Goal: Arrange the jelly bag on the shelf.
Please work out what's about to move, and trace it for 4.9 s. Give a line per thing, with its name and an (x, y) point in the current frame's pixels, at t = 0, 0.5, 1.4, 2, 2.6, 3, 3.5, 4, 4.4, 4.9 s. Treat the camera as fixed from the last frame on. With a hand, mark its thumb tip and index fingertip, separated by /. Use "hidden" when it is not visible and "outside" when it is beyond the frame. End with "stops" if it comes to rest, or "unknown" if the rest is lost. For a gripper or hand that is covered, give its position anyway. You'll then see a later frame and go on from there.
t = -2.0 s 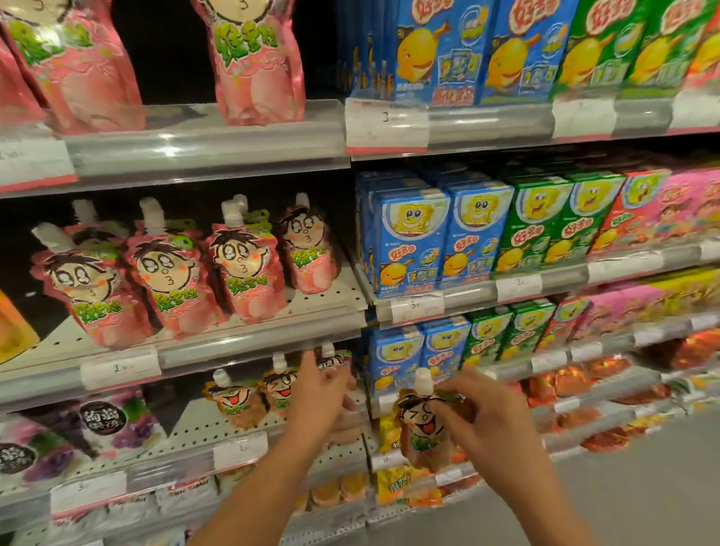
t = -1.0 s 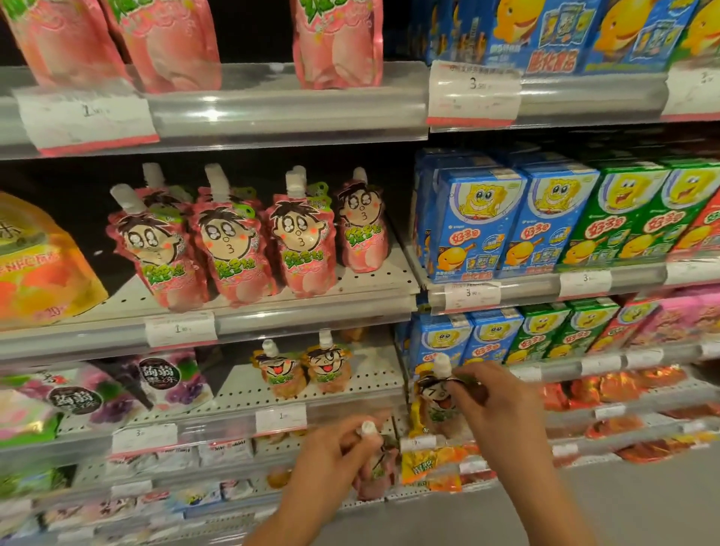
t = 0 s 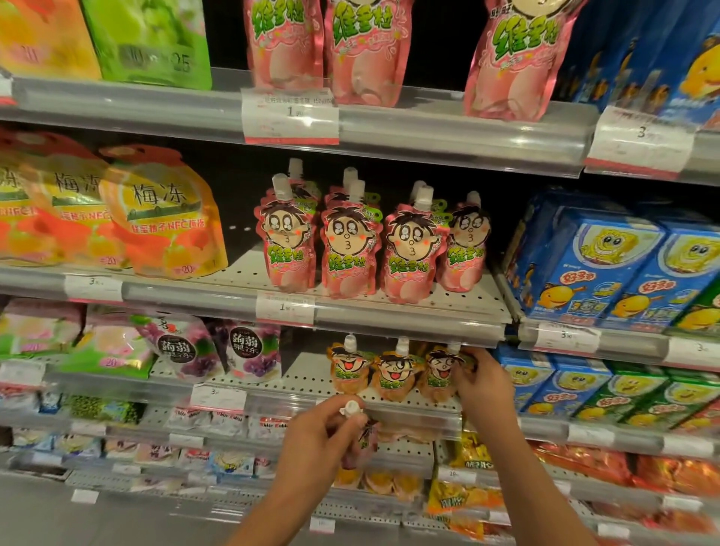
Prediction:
orange jelly pouch: (442, 373) (445, 373) (445, 373) (445, 373) (444, 372) (450, 365) (450, 365) (450, 365) (439, 374) (421, 371)
pink jelly pouch: (358, 441) (381, 426) (499, 263) (475, 262) stops
orange jelly pouch: (350, 367) (350, 367) (350, 367) (350, 367) (350, 367) (351, 368) (328, 362) stops
orange jelly pouch: (396, 373) (396, 373) (396, 373) (396, 373) (396, 373) (396, 373) (380, 367) (371, 362) stops
left hand: (362, 415)/(369, 413) (386, 396)/(392, 394) (374, 372)/(363, 322) (368, 374)/(361, 324) (326, 374)/(323, 346) (346, 360)/(338, 333) (310, 339)/(313, 339) stops
right hand: (456, 366)/(462, 355) (419, 415)/(422, 401) (519, 262)/(520, 268) (492, 254)/(502, 248) (463, 377)/(470, 353) (413, 382)/(422, 354) (390, 353)/(395, 361) (389, 364)/(396, 353) (451, 361)/(466, 355) (433, 355)/(439, 371)

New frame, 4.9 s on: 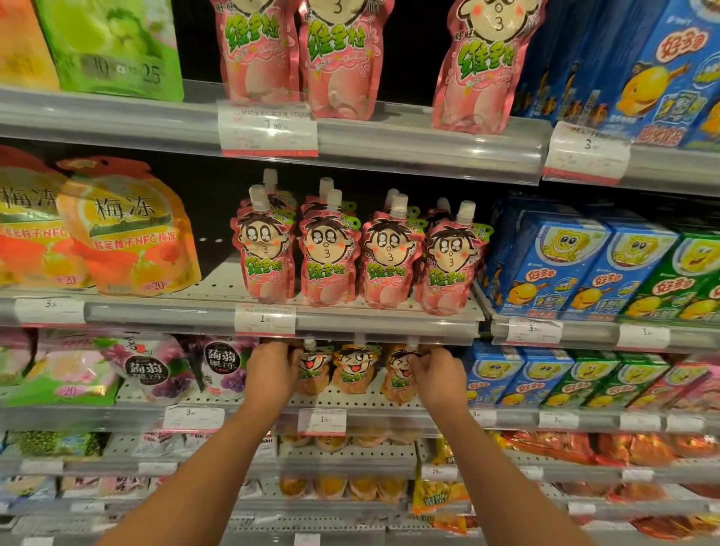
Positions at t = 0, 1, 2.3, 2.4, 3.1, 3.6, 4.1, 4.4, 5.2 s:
left hand: (295, 348)/(295, 353) (291, 362)/(292, 345) (110, 355)/(71, 314) (116, 360)/(73, 314) (94, 378)/(70, 318) (38, 373)/(42, 318) outside outside outside
right hand: (412, 356)/(419, 372) (411, 369)/(422, 350) (313, 392)/(304, 343) (308, 388)/(304, 340) (160, 387)/(158, 327) (112, 378)/(143, 311) (102, 357)/(145, 315) outside outside

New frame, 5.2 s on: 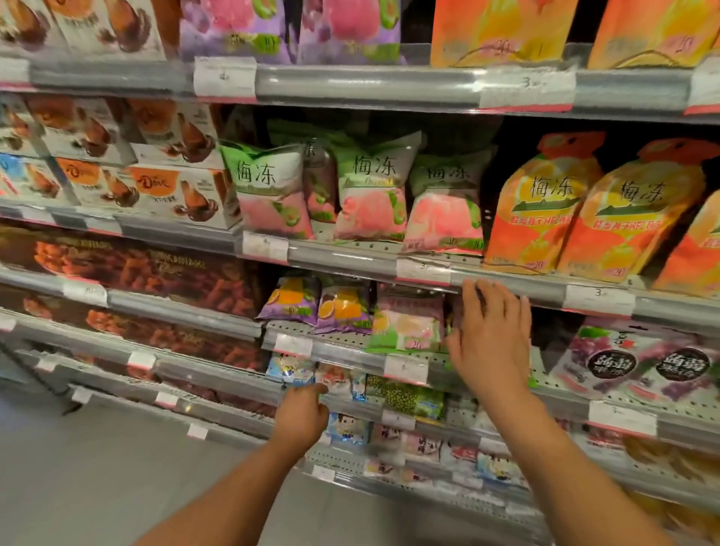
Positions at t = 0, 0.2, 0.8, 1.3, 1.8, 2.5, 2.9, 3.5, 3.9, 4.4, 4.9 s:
White Rabbit candy bag: (334, 379) (334, 379) (339, 381) (343, 383) (360, 429) outside (521, 543) outside outside outside (509, 473)
blue Pop candy bag: (499, 468) (499, 468) (499, 468) (499, 468) (499, 468) (499, 468) (499, 468) (504, 455) (498, 463) (474, 496) (442, 457)
left hand: (318, 408)/(324, 387) (316, 401)/(309, 380) (340, 368)/(319, 371) (343, 376)/(329, 389) (362, 421)/(355, 419) (521, 522)/(513, 512) (479, 502)/(484, 508) (497, 475)/(483, 461) (491, 477)/(484, 477) (462, 509)/(459, 506) (427, 469)/(427, 467)
right hand: (457, 335)/(474, 288) (454, 331)/(473, 287) (440, 331)/(470, 285) (443, 338)/(467, 283) (435, 419)/(452, 378) outside outside outside outside outside (512, 476)/(522, 468)

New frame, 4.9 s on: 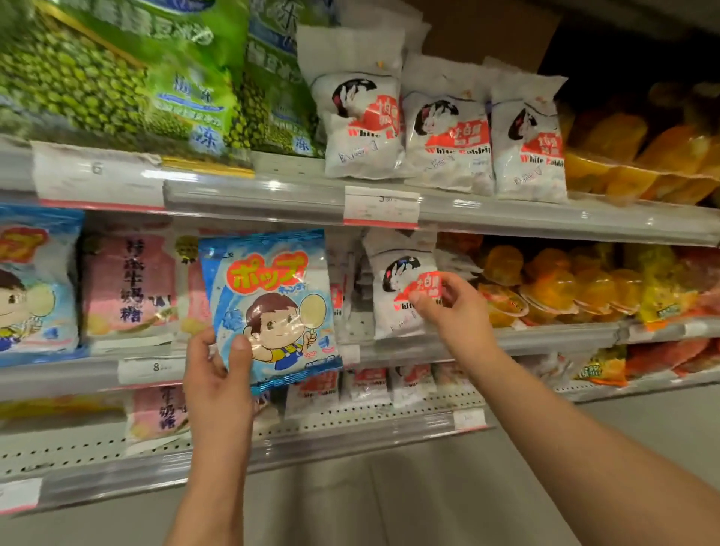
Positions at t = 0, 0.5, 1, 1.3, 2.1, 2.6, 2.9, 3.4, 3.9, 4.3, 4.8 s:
White Rabbit candy bag: (404, 284) (369, 286) stops
blue Pop candy bag: (272, 310) (251, 322) (251, 322) (252, 321) (252, 309) (125, 241) (7, 100) outside outside outside outside
left hand: (238, 338)/(235, 330) (220, 343)/(222, 344) (223, 343)/(223, 348) (223, 343)/(225, 347) (208, 332)/(197, 332) outside outside outside outside outside outside
right hand: (408, 293)/(420, 280) (366, 300)/(387, 299) (419, 301)/(428, 303) (420, 310)/(449, 294) (271, 347)/(279, 328) (169, 300)/(175, 264) (58, 173)/(73, 142) outside outside outside (127, 162)/(127, 82)

